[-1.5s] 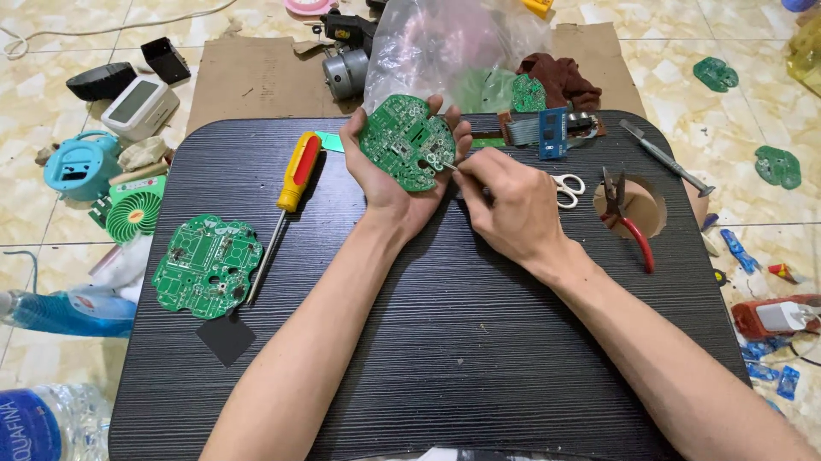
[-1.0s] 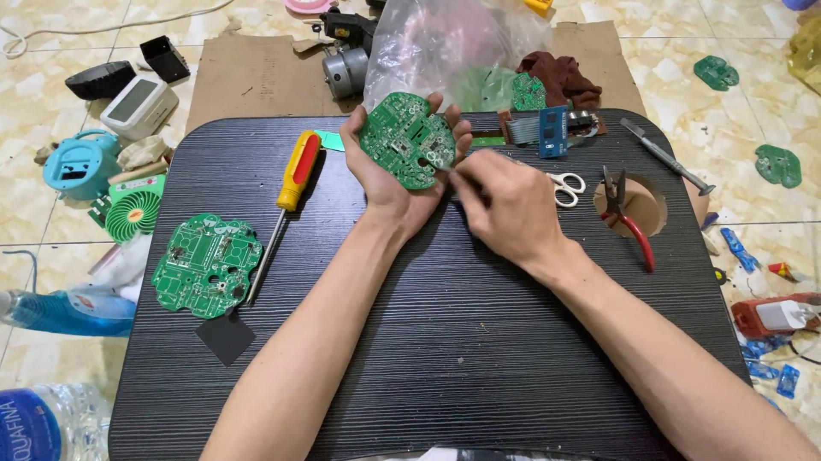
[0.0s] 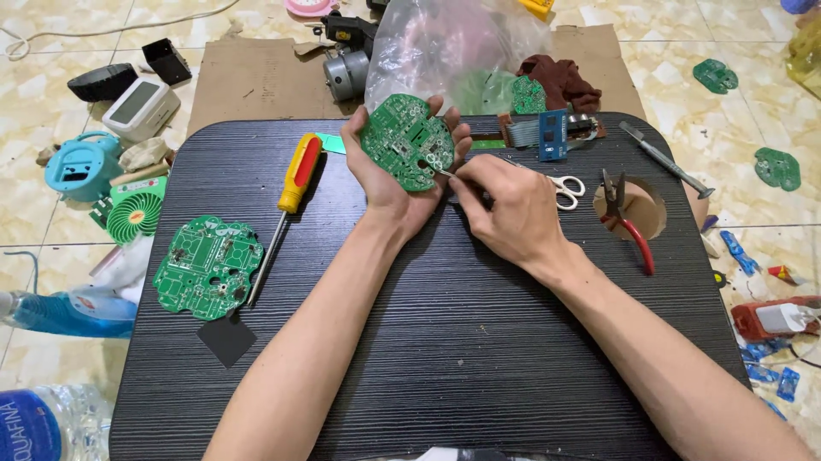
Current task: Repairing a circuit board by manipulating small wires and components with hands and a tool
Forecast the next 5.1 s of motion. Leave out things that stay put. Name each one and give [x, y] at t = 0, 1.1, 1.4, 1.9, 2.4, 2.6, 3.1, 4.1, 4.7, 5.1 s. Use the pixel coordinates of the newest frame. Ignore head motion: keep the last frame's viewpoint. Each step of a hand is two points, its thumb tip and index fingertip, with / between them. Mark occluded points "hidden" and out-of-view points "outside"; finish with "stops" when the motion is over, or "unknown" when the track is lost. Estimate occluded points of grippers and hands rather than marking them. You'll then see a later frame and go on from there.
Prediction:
metal tweezers: [460, 181] [474, 180] [474, 179] [473, 180] [484, 173] [487, 172] [482, 161] [478, 166] [473, 170] [477, 162]
left hand: [358, 110]/[435, 97] [354, 113]/[433, 97] [361, 111]/[440, 100] [357, 111]/[436, 98] [358, 111]/[436, 98] [356, 109]/[435, 97] [365, 111]/[440, 100] [364, 101]/[430, 89] [374, 99]/[429, 89] [375, 104]/[431, 91]
right hand: [454, 179]/[454, 179] [457, 178]/[468, 181] [457, 174]/[459, 180] [458, 175]/[467, 182] [473, 168]/[480, 174] [475, 167]/[484, 173] [474, 161]/[475, 169] [465, 167]/[478, 182] [460, 173]/[472, 185] [466, 166]/[477, 181]

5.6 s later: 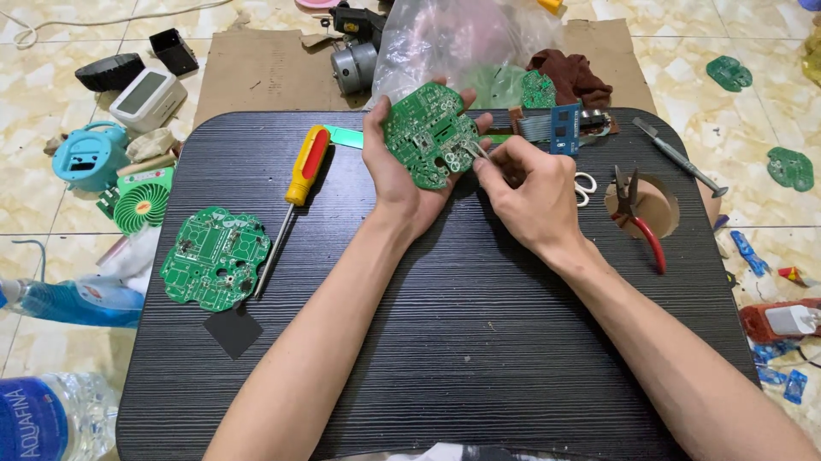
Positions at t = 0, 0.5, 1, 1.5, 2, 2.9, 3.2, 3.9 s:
right hand: [479, 159]/[491, 177] [482, 161]/[489, 175] [483, 163]/[489, 178] [478, 164]/[489, 175] [480, 154]/[476, 175] [476, 156]/[479, 149] [480, 154]/[480, 155] [476, 153]/[482, 161]

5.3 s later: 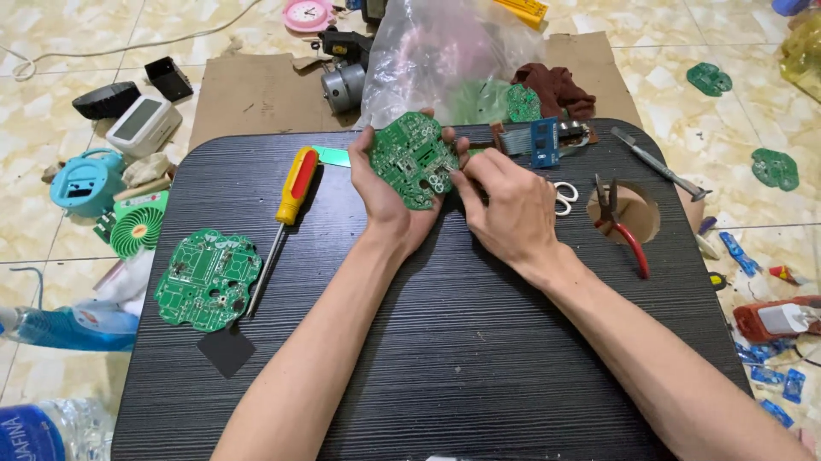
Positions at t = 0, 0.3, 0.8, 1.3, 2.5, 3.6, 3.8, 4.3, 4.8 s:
metal tweezers: [464, 177] [468, 176] [486, 172] [467, 176] [479, 172] [482, 174] [470, 178] [489, 172] [483, 172]
right hand: [453, 173]/[465, 183] [452, 172]/[465, 185] [464, 163]/[474, 176] [457, 174]/[466, 185] [461, 164]/[472, 178] [464, 165]/[475, 181] [455, 173]/[467, 182] [468, 163]/[481, 176] [463, 163]/[474, 177]

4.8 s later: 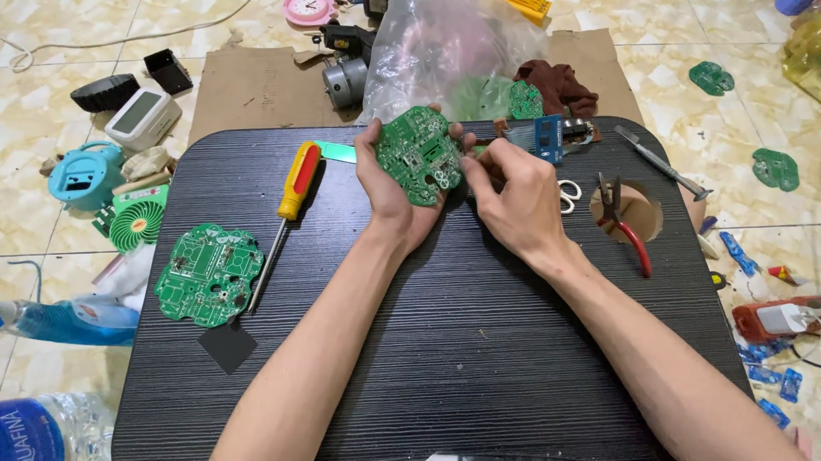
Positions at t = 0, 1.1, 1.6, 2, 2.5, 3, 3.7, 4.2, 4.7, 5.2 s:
green circuit board: [418, 154] [397, 143] [408, 147] [408, 147] [413, 152] [410, 150] [383, 143] [407, 148] stops
metal tweezers: [485, 169] [503, 173] [472, 163] [470, 170] [476, 168] [477, 166] [474, 180] [473, 152] [475, 168] [481, 167]
left hand: [375, 122]/[434, 105] [349, 117]/[405, 99] [362, 114]/[422, 104] [364, 114]/[423, 105] [365, 117]/[428, 102] [362, 117]/[423, 100] [333, 122]/[386, 98] [356, 117]/[419, 109] [377, 117]/[438, 116] [363, 116]/[425, 104]
right hand: [466, 160]/[476, 174] [500, 120]/[499, 138] [457, 157]/[464, 172] [451, 167]/[465, 178] [455, 161]/[462, 171] [461, 160]/[463, 172] [462, 140]/[457, 154] [470, 148]/[477, 169] [460, 166]/[466, 177] [469, 164]/[468, 171]

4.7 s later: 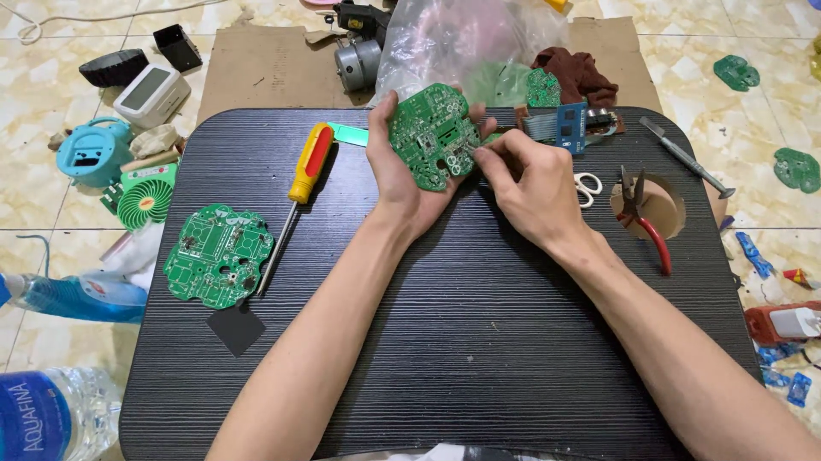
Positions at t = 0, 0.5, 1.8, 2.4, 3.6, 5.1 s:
left hand: [395, 97]/[459, 98] [379, 96]/[444, 86] [387, 100]/[451, 84] [386, 101]/[449, 87] [392, 100]/[455, 87] [390, 99]/[456, 87]

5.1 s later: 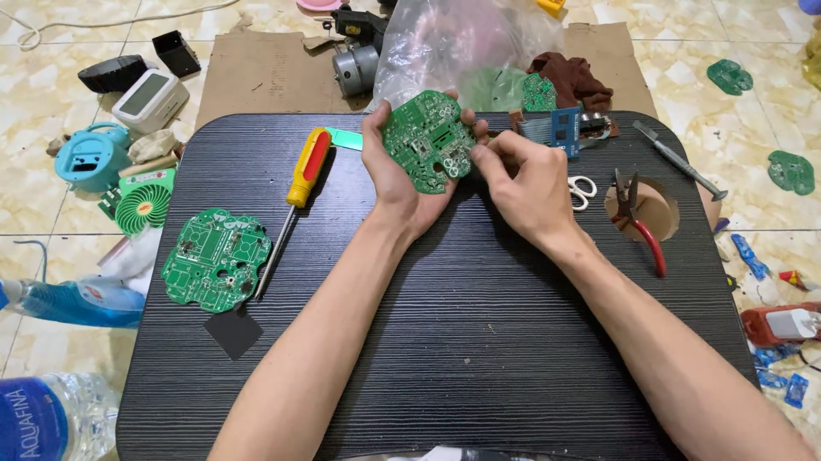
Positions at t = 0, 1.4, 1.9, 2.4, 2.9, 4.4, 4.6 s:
green circuit board: [428, 141] [428, 140] [425, 141] [418, 135] [418, 135] [412, 133] [420, 138]
metal tweezers: [491, 156] [494, 156] [497, 157] [511, 199] [497, 162] stops
left hand: [386, 103]/[450, 91] [387, 105]/[452, 93] [385, 106]/[449, 93] [375, 103]/[430, 89] [375, 100]/[434, 88] [364, 105]/[418, 97] [376, 114]/[416, 91]
right hand: [476, 149]/[478, 167] [476, 152]/[480, 167] [475, 149]/[482, 167] [484, 147]/[490, 161] [481, 147]/[491, 158] [488, 167]/[479, 141] [484, 157]/[493, 162]

